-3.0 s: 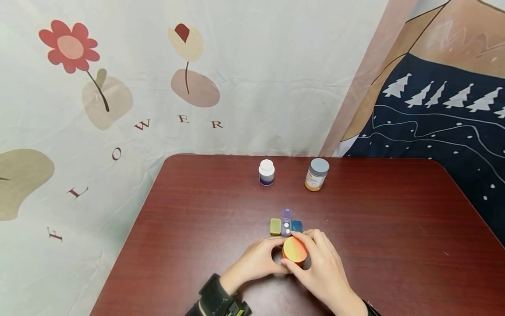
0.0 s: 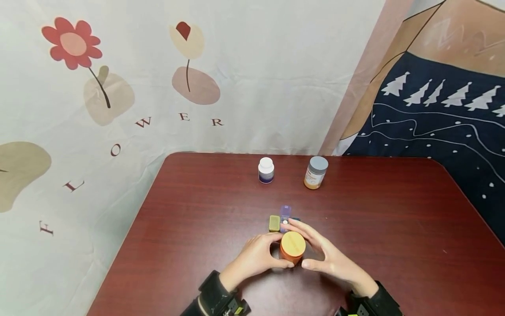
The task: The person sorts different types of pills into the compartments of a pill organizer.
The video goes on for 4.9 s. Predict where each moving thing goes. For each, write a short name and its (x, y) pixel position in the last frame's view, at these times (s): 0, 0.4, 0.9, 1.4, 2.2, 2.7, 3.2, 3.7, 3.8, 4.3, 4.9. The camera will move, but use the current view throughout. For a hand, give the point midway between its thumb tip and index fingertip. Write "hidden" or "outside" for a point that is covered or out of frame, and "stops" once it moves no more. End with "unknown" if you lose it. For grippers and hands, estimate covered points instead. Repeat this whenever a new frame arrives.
orange pill bottle with screw cap: (292, 248) (292, 248) (293, 247) (293, 247) (293, 247) (293, 248) (293, 248) (293, 249) (294, 249) (293, 249) (301, 239)

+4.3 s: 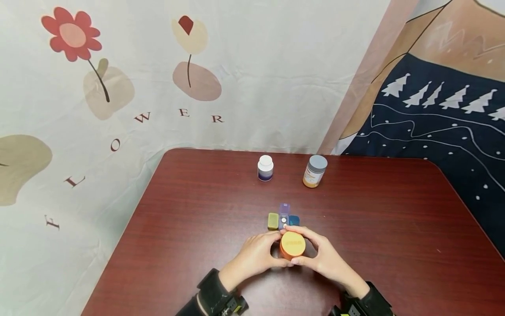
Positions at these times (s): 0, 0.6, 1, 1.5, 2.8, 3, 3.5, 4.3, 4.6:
orange pill bottle with screw cap: (292, 247) (301, 237) (306, 211) (302, 179) (290, 167) stops
left hand: (293, 252) (291, 245) (286, 239) (283, 236) (282, 236) (282, 236) (282, 235) (279, 231) (276, 227)
right hand: (288, 245) (297, 231) (304, 202) (301, 170) (289, 159) (289, 159) (288, 160) (284, 194) (283, 210)

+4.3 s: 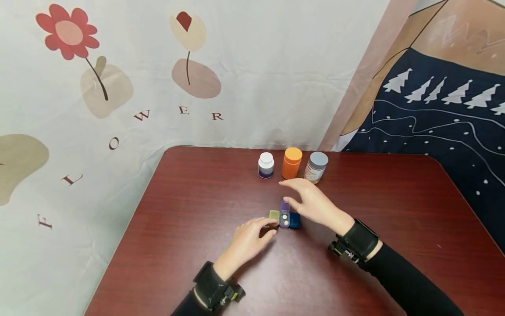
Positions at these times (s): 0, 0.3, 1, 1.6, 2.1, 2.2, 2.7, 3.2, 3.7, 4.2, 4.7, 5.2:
multicolored pill organizer: (284, 219) (284, 219) (283, 219) (282, 218) (280, 219) (279, 219) (281, 218) (281, 218) (281, 218) (274, 220) (269, 219) (268, 220)
left hand: (280, 228) (277, 224) (279, 219) (278, 221) (278, 221) (278, 220) (278, 221) (278, 221) (275, 221) stops
right hand: (285, 192) (284, 207) (284, 211) (283, 215) (283, 228) (283, 229) (284, 236) (282, 237) (285, 235) (275, 225) stops

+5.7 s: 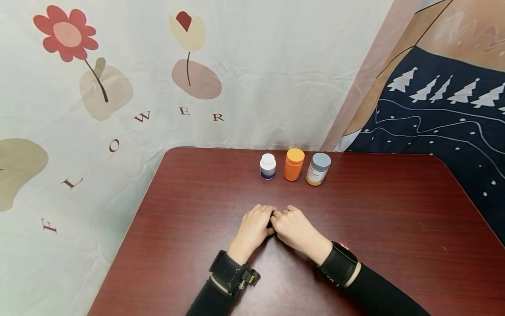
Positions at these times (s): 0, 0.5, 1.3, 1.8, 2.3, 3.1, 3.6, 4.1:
multicolored pill organizer: (271, 223) (270, 223) (271, 224) (283, 224) (283, 223) (281, 223) stops
right hand: (279, 225) (279, 225) (279, 226) (278, 209) (280, 201) (278, 196) (270, 173) (266, 157)

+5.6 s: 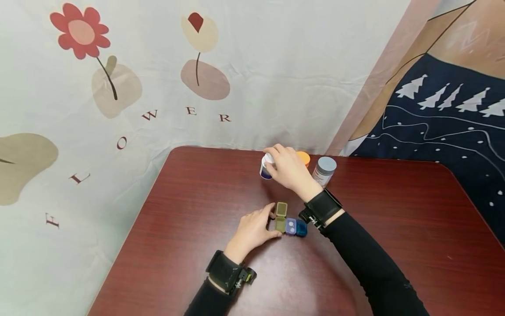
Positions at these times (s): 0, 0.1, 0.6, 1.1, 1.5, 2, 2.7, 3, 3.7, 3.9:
white pill bottle with dark blue label: (267, 167) (269, 168) (280, 185) (285, 229) (290, 252) stops
left hand: (280, 219) (279, 220) (278, 220) (287, 232) (296, 252) (296, 257) stops
right hand: (266, 158) (268, 159) (280, 178) (285, 221) (288, 248) (286, 253) (287, 256) stops

